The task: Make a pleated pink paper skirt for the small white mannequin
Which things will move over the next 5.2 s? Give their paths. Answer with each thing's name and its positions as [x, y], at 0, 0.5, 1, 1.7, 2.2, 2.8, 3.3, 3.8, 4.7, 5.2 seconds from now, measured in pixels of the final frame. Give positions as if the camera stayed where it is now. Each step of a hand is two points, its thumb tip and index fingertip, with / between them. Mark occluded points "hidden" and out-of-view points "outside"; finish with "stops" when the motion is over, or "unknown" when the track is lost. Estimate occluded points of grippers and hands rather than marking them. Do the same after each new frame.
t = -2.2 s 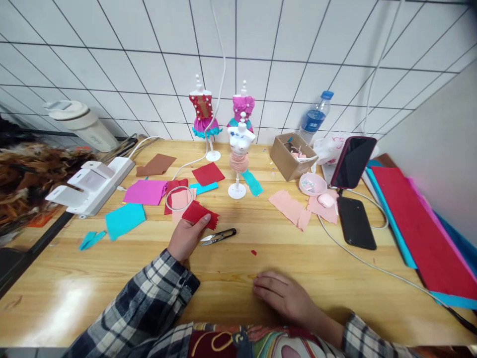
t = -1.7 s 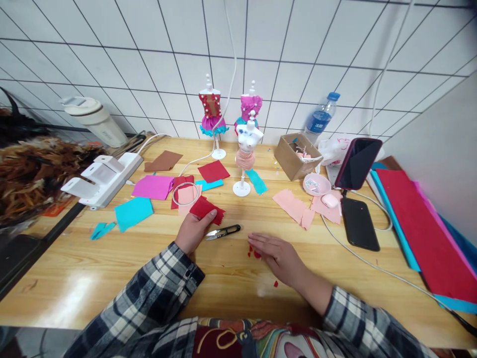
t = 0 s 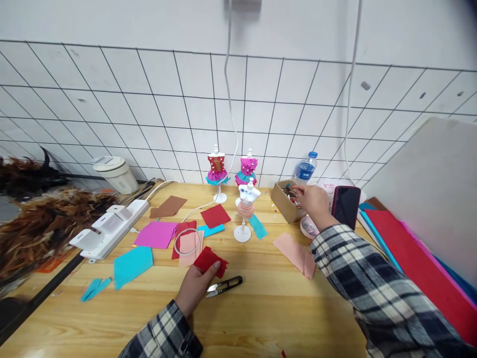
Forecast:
red zigzag-edged paper strip: [211, 262] [213, 262] [263, 285] [259, 300] [259, 310] [256, 306] [262, 291] [263, 281] [289, 270] [289, 270]
small white mannequin: [246, 204] [246, 204] [246, 204] [246, 204] [246, 204] [246, 204] [246, 204] [246, 204] [247, 202] [243, 217]
pink zigzag-edged paper strip: [245, 210] [245, 210] [245, 210] [245, 210] [245, 210] [245, 210] [245, 210] [245, 210] [246, 209] [243, 233]
left hand: [221, 260]/[219, 267] [227, 267]/[224, 273] [259, 299]/[254, 289] [251, 291]/[235, 292] [243, 289]/[232, 289] [235, 276]/[224, 274] [227, 261]/[218, 262] [225, 262]/[214, 261] [253, 222]/[251, 225] [251, 260]/[256, 264]
right hand: [295, 190]/[292, 188] [294, 233]/[284, 223] [258, 281]/[247, 275] [257, 288]/[247, 273] [256, 292]/[255, 288] [260, 311]/[258, 293] [274, 278]/[276, 282] [290, 266]/[289, 270] [298, 249]/[292, 240] [276, 238]/[268, 230]

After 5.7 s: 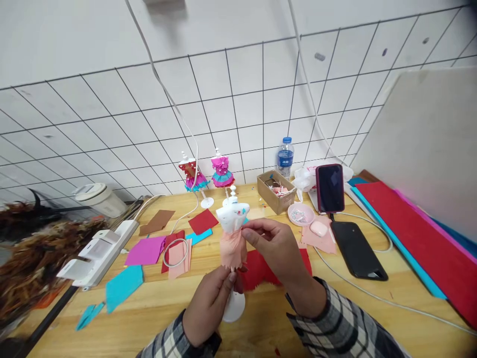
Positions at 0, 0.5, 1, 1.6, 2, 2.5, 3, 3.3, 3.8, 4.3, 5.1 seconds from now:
small white mannequin: [233, 234] [233, 241] [229, 234] [224, 240] [225, 239] [214, 230] [213, 229] [213, 228] [215, 229] [206, 231] [211, 231]
pink zigzag-edged paper strip: [233, 250] [232, 256] [231, 250] [227, 250] [233, 251] [228, 248] [226, 248] [223, 249] [221, 254] [227, 255] [229, 257]
left hand: [238, 273]/[240, 288] [233, 275]/[236, 294] [233, 273]/[237, 283] [227, 270]/[229, 283] [227, 270]/[230, 286] [219, 265]/[226, 280] [219, 264]/[225, 279] [220, 263]/[226, 276] [221, 263]/[221, 277] [211, 268]/[216, 278] [212, 264]/[216, 271]
right hand: [242, 232]/[241, 231] [240, 235]/[241, 234] [243, 233]/[242, 238] [251, 232]/[251, 236] [256, 229]/[256, 234] [255, 231]/[255, 237] [252, 238]/[252, 243] [250, 243]/[248, 246] [246, 248]/[244, 252] [259, 235]/[259, 241] [259, 237]/[260, 242]

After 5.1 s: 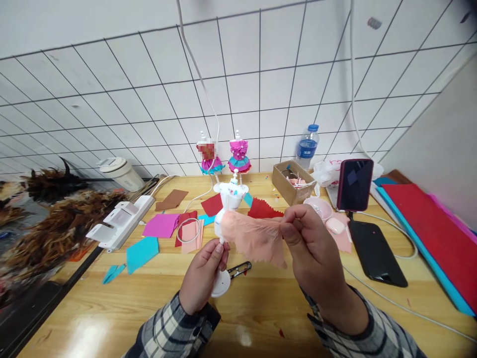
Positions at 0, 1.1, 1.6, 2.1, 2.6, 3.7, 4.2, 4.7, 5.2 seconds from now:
small white mannequin: [229, 212] [204, 201] [222, 188] [225, 191] stops
pink zigzag-edged paper strip: [256, 238] [266, 240] [285, 284] [273, 285] [257, 286] [246, 282] [247, 288] [253, 280] [237, 273]
left hand: [225, 244]/[228, 251] [210, 228]/[214, 228] [234, 206]/[237, 203] [230, 254]/[231, 241] [242, 271]/[242, 274] [231, 260]/[232, 263] [232, 263]/[233, 262] [246, 266]/[246, 272] [232, 258]/[233, 238]
right hand: [282, 223]/[283, 229] [288, 232]/[285, 234] [302, 286]/[300, 289] [287, 274]/[294, 274] [280, 274]/[283, 265] [256, 267]/[252, 254] [247, 261]/[243, 259] [262, 263]/[260, 262] [246, 260]/[243, 240]

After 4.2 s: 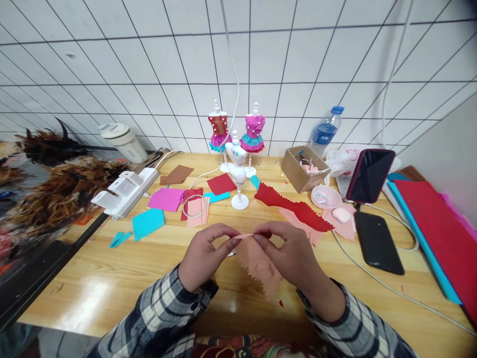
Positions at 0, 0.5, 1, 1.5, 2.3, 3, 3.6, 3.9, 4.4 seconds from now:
pink zigzag-edged paper strip: [256, 261] [262, 254] [249, 246] [250, 235] [262, 256] [265, 259] [263, 248] [264, 235] [260, 238]
left hand: [242, 238]/[242, 237] [256, 241]/[255, 247] [245, 231]/[245, 214] [245, 224]/[244, 229] [250, 228]/[252, 229] [255, 228]/[251, 229] [255, 230]/[252, 220] [253, 232]/[249, 227] [256, 234]/[253, 217]
right hand: [258, 236]/[253, 235] [272, 240]/[270, 239] [257, 235]/[256, 217] [258, 234]/[256, 224] [257, 232]/[255, 233] [258, 232]/[255, 228] [258, 229]/[260, 228] [267, 223]/[268, 222] [261, 228]/[263, 229]

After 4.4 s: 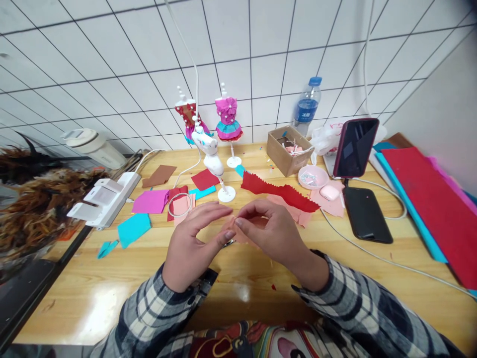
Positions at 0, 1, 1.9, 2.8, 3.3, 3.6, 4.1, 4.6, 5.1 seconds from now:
pink zigzag-edged paper strip: [237, 232] [243, 248] [239, 255] [239, 223] [233, 233] [237, 237] [235, 242] [229, 236] [234, 241]
left hand: [233, 228]/[230, 211] [225, 223]/[226, 222] [227, 224]/[227, 222] [227, 227]/[228, 227] [237, 229]/[231, 210] [235, 221]/[231, 221] [229, 220]/[226, 219] [224, 218]/[221, 217] [229, 222]/[226, 217]
right hand: [237, 221]/[239, 222] [232, 227]/[230, 226] [232, 225]/[232, 218] [246, 209]/[246, 209] [238, 219]/[240, 221] [236, 220]/[239, 223] [234, 219]/[232, 210] [231, 225]/[228, 225] [232, 222]/[232, 223]

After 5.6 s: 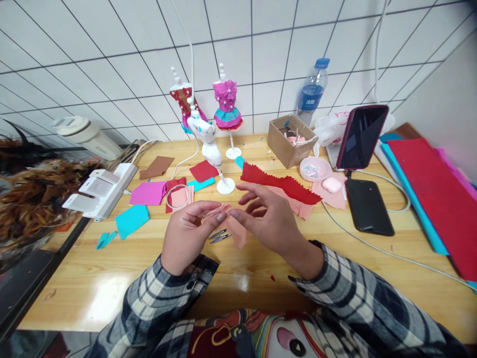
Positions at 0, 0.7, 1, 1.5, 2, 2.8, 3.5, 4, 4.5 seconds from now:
left hand: [228, 214]/[224, 207] [234, 220]/[229, 209] [235, 225]/[230, 213] [230, 229]/[226, 214] [232, 220]/[228, 220] [227, 215]/[223, 214] [231, 218]/[229, 217] [227, 225]/[222, 209] [229, 222]/[224, 195]
right hand: [230, 213]/[233, 197] [232, 213]/[232, 207] [230, 214]/[232, 198] [239, 204]/[241, 206] [227, 220]/[233, 205] [228, 219]/[229, 219] [229, 218]/[229, 207] [241, 203]/[242, 204] [241, 204]/[240, 204]

